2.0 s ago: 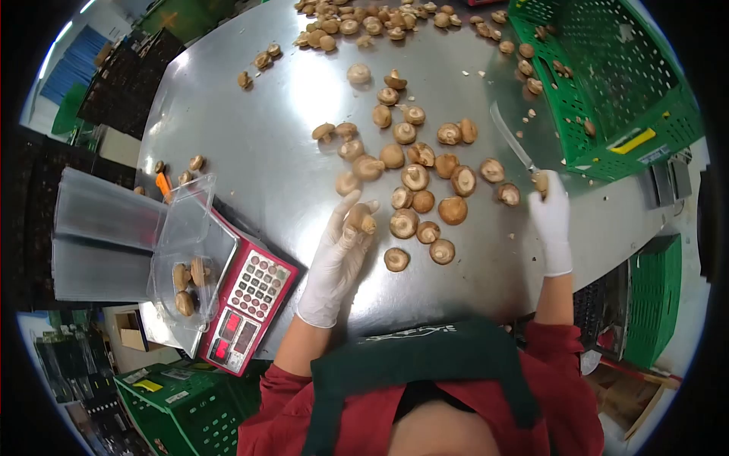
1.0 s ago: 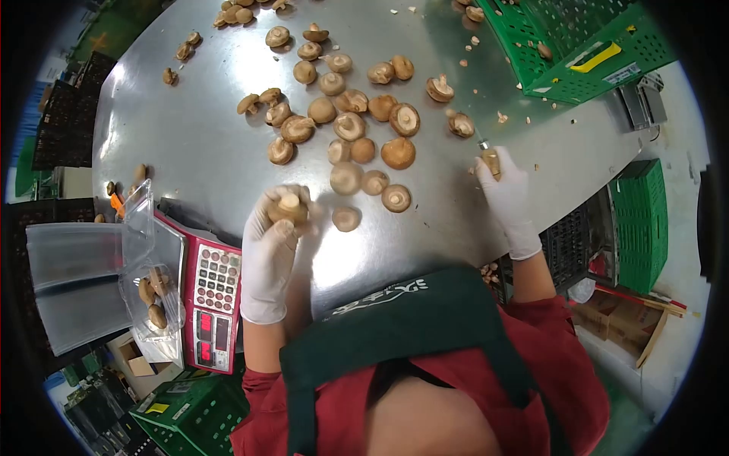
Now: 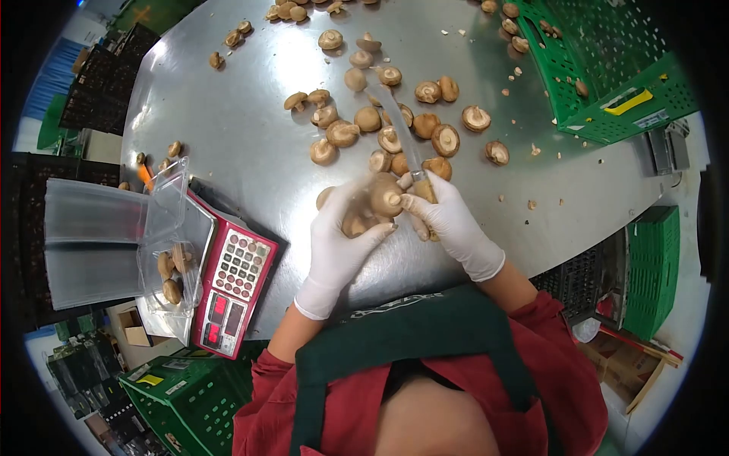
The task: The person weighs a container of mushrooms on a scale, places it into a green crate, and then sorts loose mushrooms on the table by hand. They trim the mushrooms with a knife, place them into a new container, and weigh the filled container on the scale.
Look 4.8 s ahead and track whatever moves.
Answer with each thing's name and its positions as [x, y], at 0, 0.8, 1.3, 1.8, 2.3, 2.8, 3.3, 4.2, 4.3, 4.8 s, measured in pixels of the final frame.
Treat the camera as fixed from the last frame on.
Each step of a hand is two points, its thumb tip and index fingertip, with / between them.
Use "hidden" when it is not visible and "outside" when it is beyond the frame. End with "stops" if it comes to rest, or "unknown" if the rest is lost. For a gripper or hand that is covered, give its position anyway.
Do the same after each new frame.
curved knife with wooden handle: [410, 154] [451, 169] [521, 130] [517, 116] stops
brown shiitake mushroom: [358, 222] [324, 229] [144, 279] hidden hidden hidden hidden hidden hidden hidden
brown shiitake mushroom: [386, 198] [345, 218] [162, 267] hidden hidden hidden hidden hidden hidden hidden
large shiitake mushroom: [330, 41] [330, 41] [330, 41] [330, 41] [331, 38] [343, 18] [346, 45] hidden hidden hidden
brown shiitake mushroom: [369, 43] [369, 43] [369, 43] [369, 43] [369, 43] [369, 43] [369, 43] [371, 40] [379, 37] [386, 47]
left hand: [390, 224]/[367, 178] [359, 232]/[347, 202] [154, 272]/[128, 263] [257, 206]/[239, 175] [331, 48]/[328, 22] [326, 13]/[350, 12] [344, 44]/[347, 39] [375, 50]/[364, 31] [384, 49]/[374, 26] [392, 66]/[384, 29]
right hand: [397, 198]/[399, 192] [453, 189]/[455, 179] [523, 147]/[532, 136] [526, 143]/[531, 126] stops

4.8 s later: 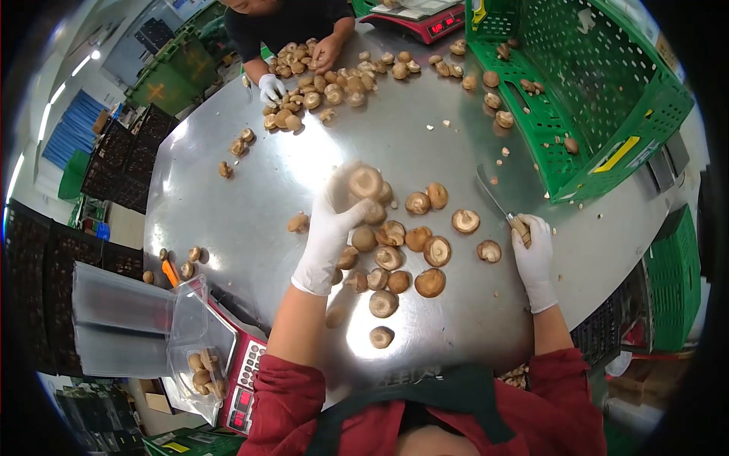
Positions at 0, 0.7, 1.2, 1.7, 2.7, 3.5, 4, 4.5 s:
curved knife with wooden handle: [503, 207] [418, 212] [489, 183] [491, 197] stops
brown shiitake mushroom: [364, 182] [373, 240] [303, 280] [306, 296] [339, 275] [314, 297] [308, 290] [290, 295]
brown shiitake mushroom: [418, 203] [418, 203] [418, 203] [416, 203] [373, 227] hidden hidden hidden
left hand: [372, 203]/[361, 163] [380, 245]/[372, 220] [302, 273]/[304, 264] [299, 289]/[310, 283] [364, 265]/[343, 231] [320, 303]/[313, 278] [312, 292]/[307, 268] [297, 297]/[288, 275]
right hand: [517, 233]/[521, 217] [436, 232]/[428, 204] [502, 205]/[502, 186] [418, 213]/[410, 193] [379, 226]/[366, 219] [357, 232]/[359, 223] [362, 223]/[357, 220] [337, 251]/[333, 246]

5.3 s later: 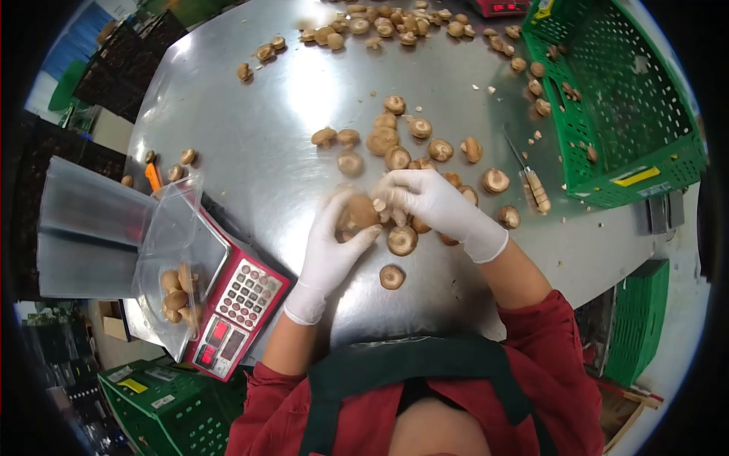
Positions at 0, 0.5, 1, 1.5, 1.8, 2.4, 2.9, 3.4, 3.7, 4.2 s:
brown shiitake mushroom: [347, 222] [176, 283] hidden hidden hidden hidden hidden hidden hidden hidden
brown shiitake mushroom: [392, 276] [392, 276] [392, 276] [392, 276] [392, 276] [392, 276] [393, 279] [392, 279] [392, 279] [379, 263]
brown shiitake mushroom: [363, 210] [185, 267] hidden hidden hidden hidden hidden hidden hidden hidden
open-capped shiitake mushroom: [494, 180] [497, 180] [501, 180] [508, 174] [507, 166] stops
left hand: [375, 232]/[362, 193] [200, 283]/[164, 258] [153, 279]/[134, 265] [330, 262]/[320, 224] [363, 261]/[349, 226] [414, 288]/[400, 241] [412, 279]/[409, 244] [410, 279]/[408, 243] [410, 279]/[407, 242] [395, 256]/[373, 210]
right hand: [381, 196]/[374, 203] [452, 178]/[441, 176] [506, 174]/[498, 167] [511, 196]/[512, 180] [510, 237]/[525, 208] stops

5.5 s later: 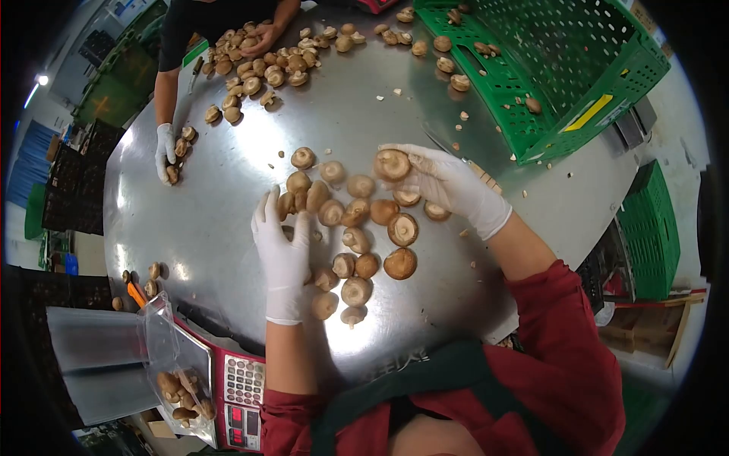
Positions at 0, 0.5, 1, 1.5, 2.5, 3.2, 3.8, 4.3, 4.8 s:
curved knife with wooden handle: [467, 163] [453, 155] [369, 257] [364, 269] [464, 170] [460, 186] stops
brown shiitake mushroom: [392, 164] [357, 247] [352, 269] [352, 280] [340, 270] [365, 286] [321, 322] [309, 329] [161, 421]
dark-rimmed shiitake mushroom: [437, 209] [437, 209] [437, 209] [437, 209] [437, 209] [409, 260] [403, 263] [400, 265] hidden
left hand: [301, 214]/[277, 189] [372, 260]/[355, 227] [368, 273]/[351, 241] [376, 291]/[361, 265] [348, 282]/[339, 247] [378, 281]/[380, 262] [340, 317]/[324, 288] [329, 326]/[307, 296] [163, 409]/[142, 400]
right hand: [415, 156]/[382, 153] [455, 182]/[458, 155] [406, 274]/[404, 257] [402, 285]/[402, 266] [477, 194]/[482, 175] [419, 265]/[417, 220] [440, 249]/[432, 226] [415, 260]/[397, 248] [410, 245]/[399, 221]

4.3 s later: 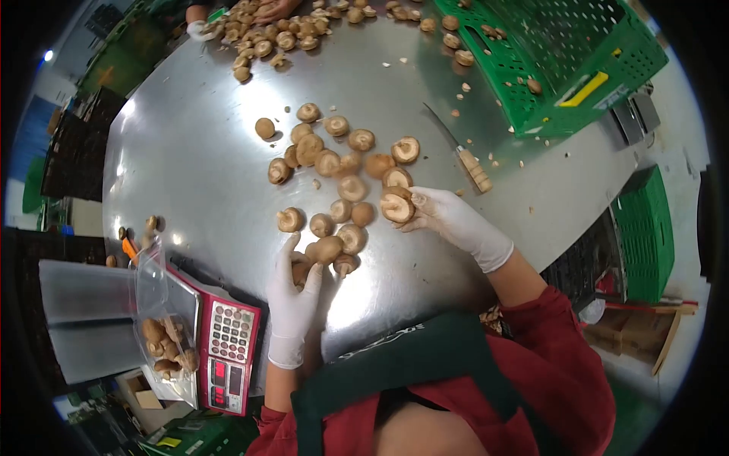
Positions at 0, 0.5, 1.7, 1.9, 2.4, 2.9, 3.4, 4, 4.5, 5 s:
large shiitake mushroom: [310, 149] [310, 149] [310, 149] [310, 149] [310, 149] [310, 149] [310, 149] [384, 227] [432, 276] [472, 317]
brown shiitake mushroom: [301, 270] [142, 364] hidden hidden hidden hidden hidden hidden hidden hidden
large heap of shiitake mushrooms: [359, 198] [359, 198] [449, 242] [508, 282] [540, 344] hidden hidden hidden hidden hidden
handful of shiitake mushrooms: [289, 141] [289, 141] [289, 141] [289, 141] [289, 141] [289, 141] [289, 141] [370, 194] [500, 275] [509, 246]
left hand: [321, 270]/[302, 237] [143, 354]/[123, 344] [457, 271]/[431, 217] [495, 306]/[496, 252] [519, 340]/[540, 323] [550, 399]/[578, 387] [256, 155]/[236, 144] [351, 183]/[348, 170] [514, 294]/[523, 270] [495, 271]/[499, 241]
right hand: [411, 205]/[395, 194] [407, 192]/[397, 166] [418, 197]/[407, 196] [494, 240]/[483, 237] [546, 318]/[540, 310] [456, 199]/[450, 180] [319, 103]/[316, 92] [354, 173]/[351, 170] [517, 258]/[512, 257] [504, 219]/[509, 207]

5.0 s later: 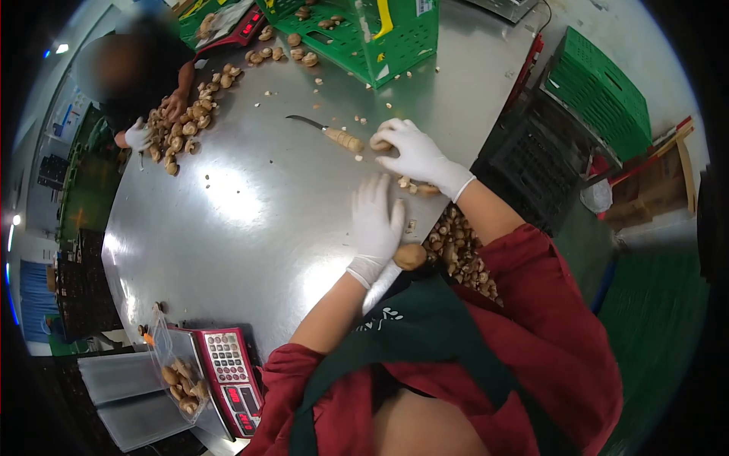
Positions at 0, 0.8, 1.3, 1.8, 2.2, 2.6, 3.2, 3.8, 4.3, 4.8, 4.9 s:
curved knife with wooden handle: [326, 130] [326, 130] [326, 130] [316, 61] [311, 41] [262, 43] [316, 35] [296, 49] [257, 77] [260, 84] [251, 95]
small cluster of shiitake mushrooms: [296, 52] [296, 52] [296, 52] [296, 52] [296, 52] [282, 70] [280, 67] [280, 67] [280, 67] [261, 99] [255, 108]
left hand: [400, 203]/[385, 176] [432, 242]/[439, 241] [357, 246]/[362, 233] [335, 258]/[337, 246] [339, 258]/[341, 245] [339, 251]/[342, 238] [337, 251]/[338, 239] [332, 250]/[333, 237] [333, 245]/[333, 233] [335, 249]/[335, 236] [337, 256]/[337, 242]
right hand: [382, 157]/[381, 145] [435, 222]/[444, 215] [360, 154]/[353, 132] [323, 70]/[326, 64] [307, 43]/[311, 41] [273, 44]/[274, 40] [317, 35]/[322, 37] [294, 47]/[298, 45] [264, 67]/[264, 67] [261, 82]/[263, 80] [255, 93]/[257, 92]

